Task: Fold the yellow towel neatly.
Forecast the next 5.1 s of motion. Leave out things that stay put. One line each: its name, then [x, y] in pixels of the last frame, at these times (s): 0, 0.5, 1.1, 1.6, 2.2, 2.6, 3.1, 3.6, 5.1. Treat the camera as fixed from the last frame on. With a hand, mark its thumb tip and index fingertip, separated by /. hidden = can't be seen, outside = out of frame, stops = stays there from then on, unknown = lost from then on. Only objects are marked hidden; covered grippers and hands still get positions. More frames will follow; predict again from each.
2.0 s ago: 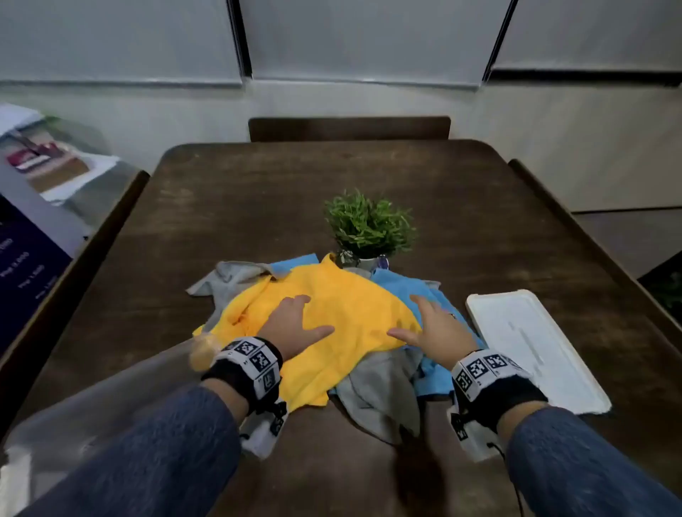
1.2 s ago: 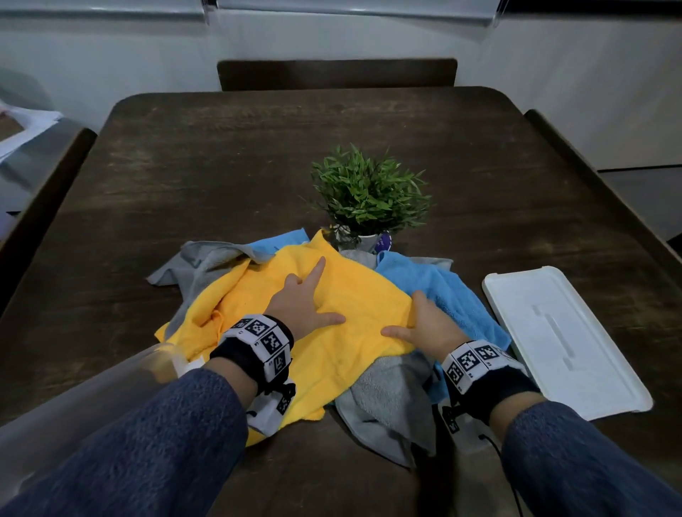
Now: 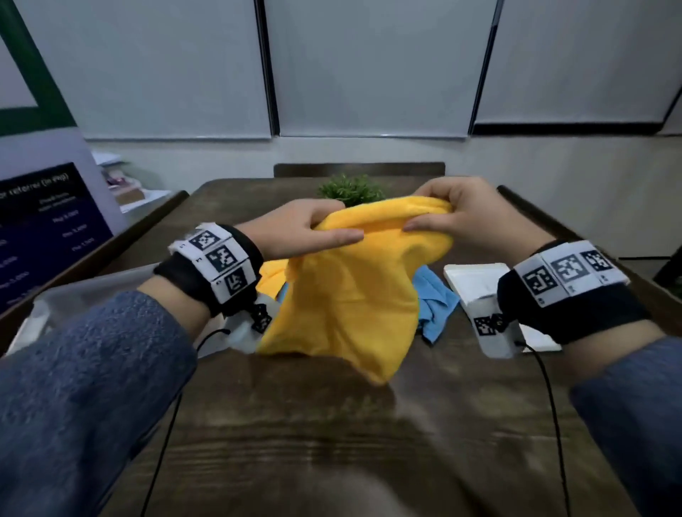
yellow towel: [350, 288] [342, 330] [308, 308] [329, 386] [330, 364] [318, 267] [296, 381] [302, 447] [308, 323]
left hand: [363, 232]/[348, 238] [310, 263]/[304, 260] [168, 201]/[182, 203] [241, 284]/[231, 286] [246, 263]/[242, 262] [197, 170]/[190, 168] [140, 366]/[144, 334] [215, 405]/[200, 406] [187, 288]/[192, 274]
right hand: [399, 227]/[408, 213] [437, 211]/[463, 201] [449, 151]/[493, 145] [396, 286]/[418, 288] [402, 273]/[420, 280] [432, 184]/[449, 192] [429, 353]/[446, 329] [383, 409]/[394, 398] [444, 302]/[451, 292]

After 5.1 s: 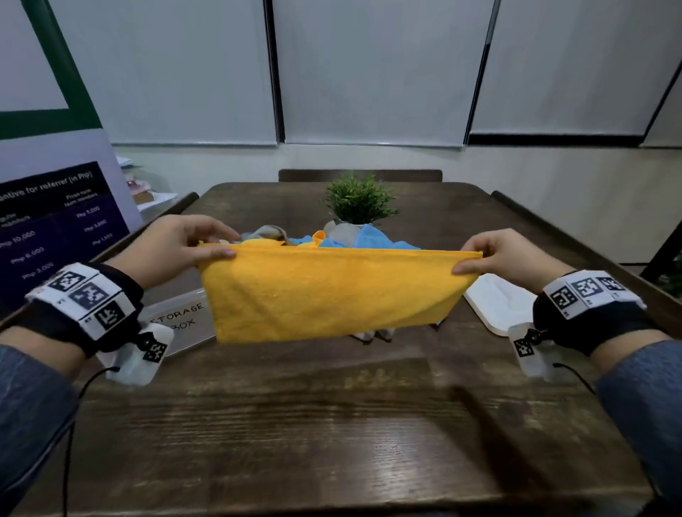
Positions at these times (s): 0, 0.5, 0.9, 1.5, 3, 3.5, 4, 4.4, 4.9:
yellow towel: [336, 290] [339, 352] [349, 334] [355, 312] [326, 405] [323, 255] [326, 386] [329, 393] [331, 394]
left hand: [235, 255]/[238, 244] [274, 300]/[264, 306] [331, 278]/[328, 278] [320, 260]/[313, 246] [291, 433]/[280, 421] [280, 259]/[282, 250] [295, 413]/[288, 404] [314, 403]/[318, 347] [318, 402]/[310, 345]
right hand: [452, 273]/[458, 266] [411, 292]/[429, 303] [356, 268]/[380, 277] [353, 260]/[354, 254] [375, 423]/[385, 412] [367, 264]/[378, 260] [374, 413]/[372, 399] [348, 401]/[334, 346] [352, 411]/[349, 339]

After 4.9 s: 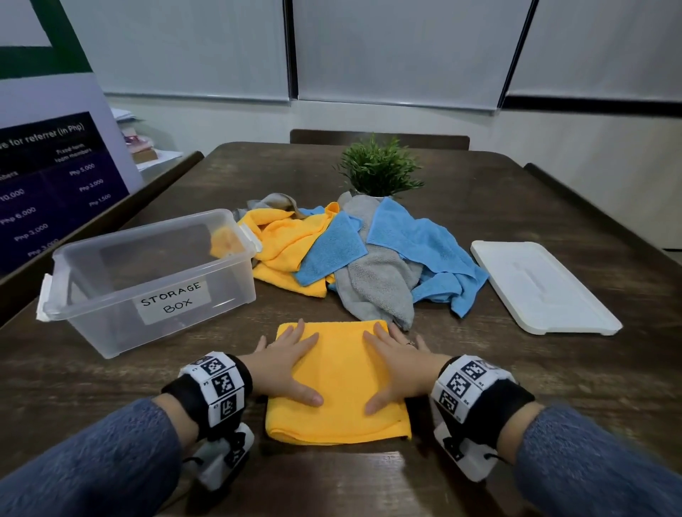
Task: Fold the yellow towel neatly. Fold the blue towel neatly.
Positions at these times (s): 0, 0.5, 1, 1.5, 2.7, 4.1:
yellow towel: [339, 382] [356, 378] [486, 386] stops
blue towel: [332, 248] [332, 248] [332, 248] [332, 248] [346, 221] [388, 296]
left hand: [326, 405]/[319, 333] [337, 417]/[333, 338] [449, 394]/[441, 339] [337, 261]/[327, 245] [336, 206]/[330, 193] [282, 183]/[271, 191]
right hand: [364, 415]/[363, 330] [369, 435]/[357, 348] [520, 453]/[479, 358] [378, 267]/[389, 248] [363, 199]/[372, 197] [540, 100]/[547, 116]

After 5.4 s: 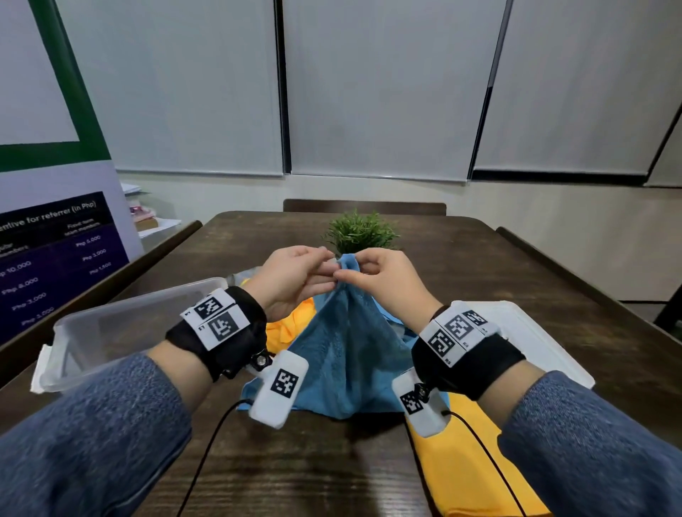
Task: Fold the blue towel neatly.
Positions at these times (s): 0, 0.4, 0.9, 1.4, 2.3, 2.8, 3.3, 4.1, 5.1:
blue towel: [343, 346] [347, 336] [348, 336] [310, 301] [315, 281] [302, 401] [316, 468] [318, 445] [361, 389]
left hand: [324, 247]/[333, 256] [320, 247]/[326, 255] [305, 227]/[285, 225] [281, 174]/[260, 172] [266, 187]/[246, 177] [237, 414]/[237, 389] [270, 431]/[265, 431] [289, 386]/[282, 381] [332, 374]/[317, 344]
right hand: [335, 273]/[341, 264] [356, 253]/[351, 250] [400, 219]/[393, 202] [393, 202]/[389, 198] [379, 195]/[379, 186] [382, 399]/[379, 386] [366, 425]/[365, 422] [344, 390]/[349, 381] [382, 366]/[394, 350]

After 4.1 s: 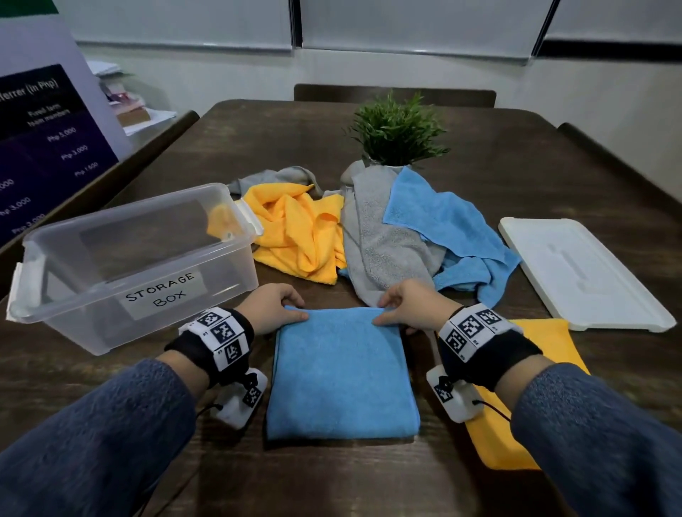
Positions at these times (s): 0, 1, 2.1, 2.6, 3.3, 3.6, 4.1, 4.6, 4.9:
blue towel: [342, 373] [396, 326] [516, 383] [506, 382] [515, 380] stops
blue towel: [442, 221] [442, 221] [442, 221] [442, 221] [442, 221] [442, 221] [446, 200] [388, 200] [274, 248]
left hand: [309, 315]/[301, 307] [365, 313]/[344, 274] [512, 410]/[469, 314] [522, 440]/[487, 350] [419, 235]/[408, 228] [415, 221]/[406, 215] [402, 198]/[396, 187] [269, 32]/[246, 71] outside/[68, 37]
right hand: [373, 322]/[379, 311] [430, 307]/[444, 286] [537, 381]/[554, 334] [512, 406]/[522, 344] [481, 265]/[497, 240] [459, 256]/[476, 230] [469, 215]/[487, 214] [434, 177]/[484, 180] [408, 254]/[419, 244]

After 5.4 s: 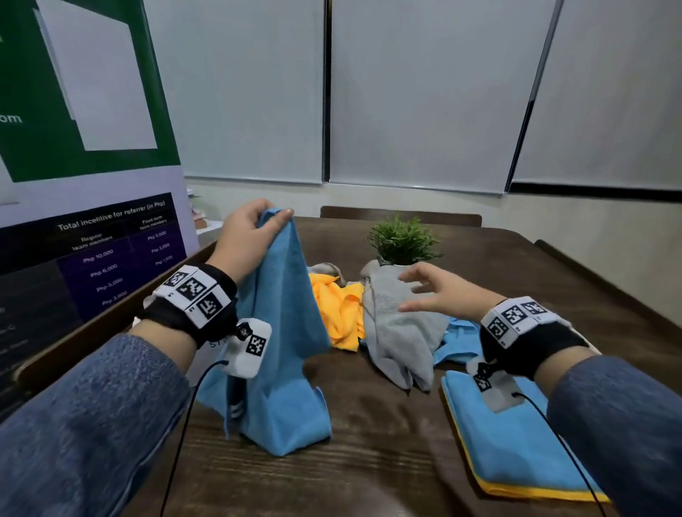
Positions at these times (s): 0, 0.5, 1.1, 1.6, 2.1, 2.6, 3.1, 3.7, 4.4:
blue towel: [279, 336] [321, 323] [345, 327] [365, 349] [369, 344] [378, 338] [361, 263] [365, 322] [369, 290]
left hand: [290, 209]/[282, 226] [337, 212]/[334, 227] [291, 225]/[290, 238] [370, 263]/[372, 277] [350, 245]/[377, 276] [351, 255]/[341, 253] [341, 180]/[332, 181] [343, 215]/[329, 212] [333, 274]/[327, 270]
right hand: [398, 307]/[396, 282] [349, 340]/[343, 323] [421, 266]/[437, 278] [383, 268]/[378, 274] [391, 261]/[389, 268] [434, 229]/[426, 228] [445, 195]/[440, 193] [431, 223]/[435, 221] [421, 277]/[434, 277]

